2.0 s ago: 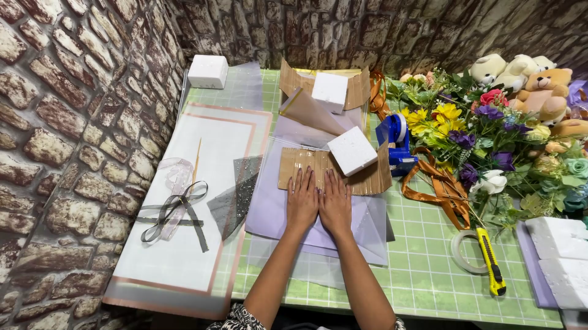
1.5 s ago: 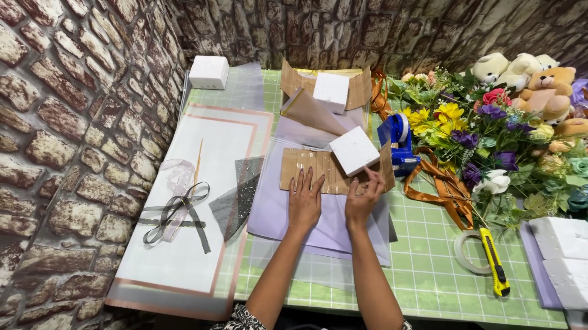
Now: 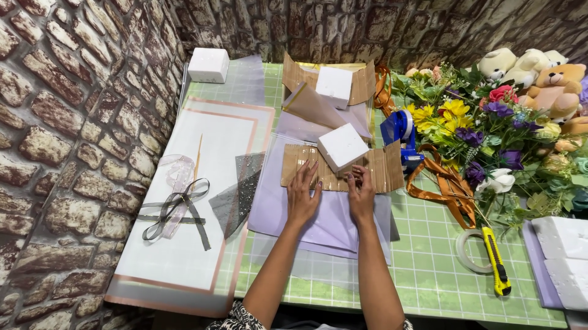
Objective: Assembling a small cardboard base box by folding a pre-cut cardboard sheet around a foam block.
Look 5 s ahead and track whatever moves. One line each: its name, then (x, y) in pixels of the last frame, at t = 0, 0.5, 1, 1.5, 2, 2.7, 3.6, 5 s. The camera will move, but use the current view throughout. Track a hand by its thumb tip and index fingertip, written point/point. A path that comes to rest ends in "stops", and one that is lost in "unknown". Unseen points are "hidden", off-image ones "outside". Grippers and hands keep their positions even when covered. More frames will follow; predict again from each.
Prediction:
white foam block: (343, 148) (343, 147) (338, 149) (329, 157) (332, 170) (325, 180) (333, 174) (331, 174)
left hand: (321, 182)/(318, 163) (323, 187)/(322, 167) (323, 181)/(314, 163) (315, 180)/(304, 162) (299, 178)/(305, 176) (313, 183)/(291, 164) (324, 187)/(310, 165) (321, 185)/(308, 168)
right hand: (351, 175)/(353, 166) (369, 168)/(383, 146) (369, 169)/(367, 154) (352, 172)/(349, 171) (354, 178)/(359, 172) (336, 182)/(349, 165) stops

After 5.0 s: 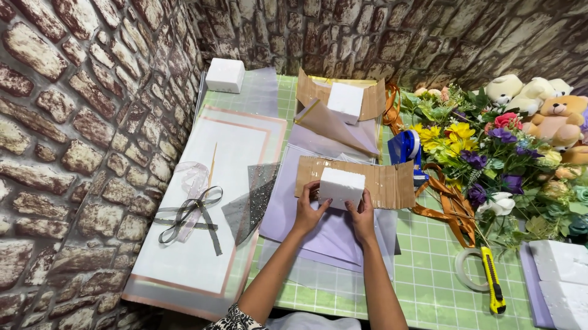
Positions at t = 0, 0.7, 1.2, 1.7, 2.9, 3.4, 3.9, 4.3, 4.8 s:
white foam block: (341, 189) (340, 194) (349, 191) (338, 189) (319, 179) (329, 188) (335, 189) (334, 186) (330, 180)
left hand: (331, 200)/(320, 183) (327, 199)/(321, 184) (338, 211)/(321, 179) (333, 212)/(320, 180) (334, 204)/(285, 177) (330, 205)/(303, 171) (320, 193)/(317, 176) (317, 192)/(312, 178) (319, 196)/(300, 175)
right hand: (344, 201)/(356, 184) (339, 208)/(360, 192) (371, 199)/(357, 193) (357, 197)/(342, 203) (335, 213)/(327, 198) (336, 208)/(357, 183) (341, 207)/(351, 191) (340, 207)/(345, 194) (336, 207)/(339, 198)

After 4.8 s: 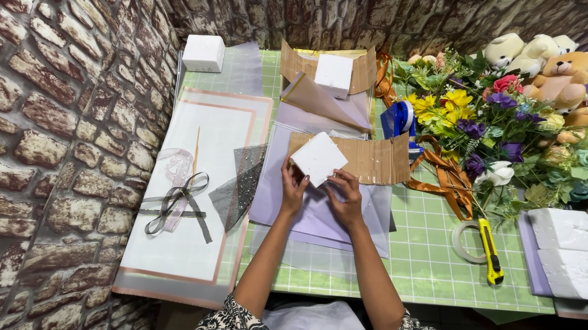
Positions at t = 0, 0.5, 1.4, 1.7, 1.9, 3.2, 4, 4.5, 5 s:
white foam block: (319, 159) (317, 173) (333, 170) (330, 176) (330, 176) (325, 170) (356, 160) (356, 157) (348, 159)
brown pre-cut cardboard sheet: (349, 159) (349, 159) (349, 159) (349, 159) (349, 159) (349, 159) (349, 159) (347, 157) (331, 172)
left hand: (308, 177)/(288, 156) (300, 188)/(294, 157) (314, 180)/(309, 161) (315, 180)/(313, 166) (315, 180)/(313, 166) (315, 184)/(306, 161) (305, 177)/(305, 160) (305, 178)/(302, 167) (292, 211)/(289, 195)
right hand: (326, 187)/(328, 178) (333, 188)/(348, 165) (339, 189)/(363, 173) (331, 193)/(349, 172) (330, 192)/(348, 171) (335, 188)/(348, 165) (376, 175)/(355, 172) (373, 172)/(356, 171) (358, 176)/(351, 178)

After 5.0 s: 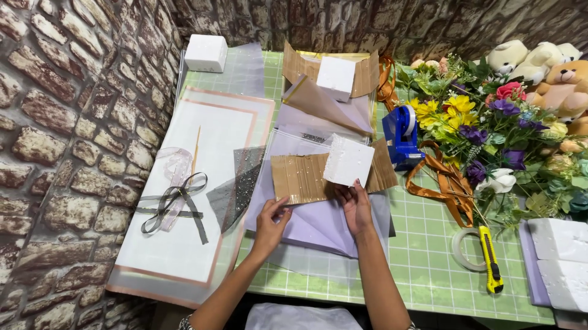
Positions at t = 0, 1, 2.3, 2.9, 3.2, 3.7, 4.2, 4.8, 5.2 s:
white foam block: (348, 161) (332, 168) (330, 168) (329, 176) (321, 174) (320, 174) stops
brown pre-cut cardboard sheet: (331, 174) (317, 159) (321, 172) (322, 173) (323, 173) (322, 174) (322, 166) (322, 160) (321, 159)
left hand: (290, 213)/(288, 197) (308, 225)/(267, 199) (294, 226)/(307, 219) (293, 226)/(307, 217) (292, 226)/(304, 217) (294, 224)/(307, 217) (296, 206)/(303, 207) (295, 198)/(297, 198) (296, 193)/(297, 192)
right hand: (358, 179)/(351, 181) (355, 178)/(359, 160) (350, 175)/(356, 159) (341, 168)/(338, 153) (312, 203)/(322, 160) (315, 201)/(321, 160) (314, 200)/(316, 168) (318, 177)/(314, 164) (337, 164)/(319, 168)

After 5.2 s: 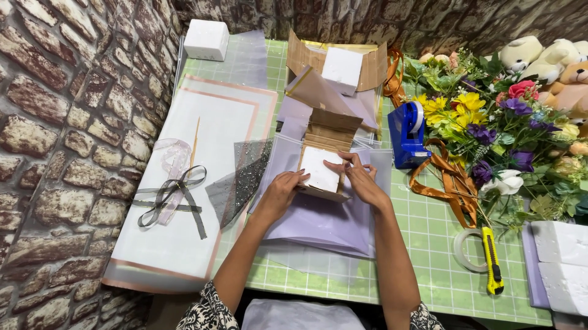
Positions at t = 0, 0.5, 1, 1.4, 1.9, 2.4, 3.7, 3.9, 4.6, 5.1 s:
brown pre-cut cardboard sheet: (326, 154) (326, 155) (328, 155) (329, 154) (327, 153) (327, 156) (323, 171) stops
left hand: (299, 188)/(300, 188) (305, 180)/(299, 179) (319, 174)/(318, 154) (336, 161)/(333, 153) (332, 161)/(332, 157) (332, 159)/(332, 156) (330, 169)/(332, 165) (325, 170)/(330, 164) (313, 201)/(316, 145) (314, 199)/(325, 152)
right hand: (344, 161)/(324, 164) (326, 191)/(327, 175) (328, 182)/(331, 176) (333, 181)/(334, 176) (351, 145)/(363, 128) (346, 138)/(343, 133) (343, 176)/(326, 172) (332, 187)/(325, 172) (332, 194)/(329, 151) (330, 201)/(328, 149)

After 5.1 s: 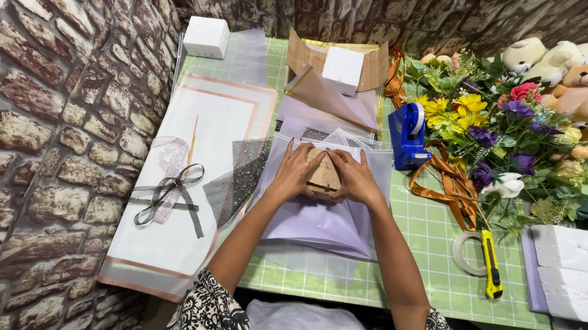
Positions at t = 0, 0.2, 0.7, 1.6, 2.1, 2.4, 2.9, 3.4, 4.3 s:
brown pre-cut cardboard sheet: (323, 173) (323, 172) (326, 170) (324, 168) (327, 169) (327, 168) (327, 165) (330, 158) (330, 157)
left hand: (313, 201)/(325, 154) (316, 199)/(323, 156) (315, 198)/(323, 163) (322, 195)/(329, 173) (321, 192)/(330, 175) (322, 191)/(330, 175) (324, 190)/(337, 178) (324, 179)/(339, 168) (324, 180)/(339, 168)
right hand: (329, 203)/(328, 151) (333, 200)/(327, 150) (331, 197)/(323, 167) (335, 198)/(330, 174) (336, 202)/(332, 178) (332, 202)/(332, 180) (342, 199)/(346, 181) (426, 145)/(426, 150) (426, 165)/(423, 168)

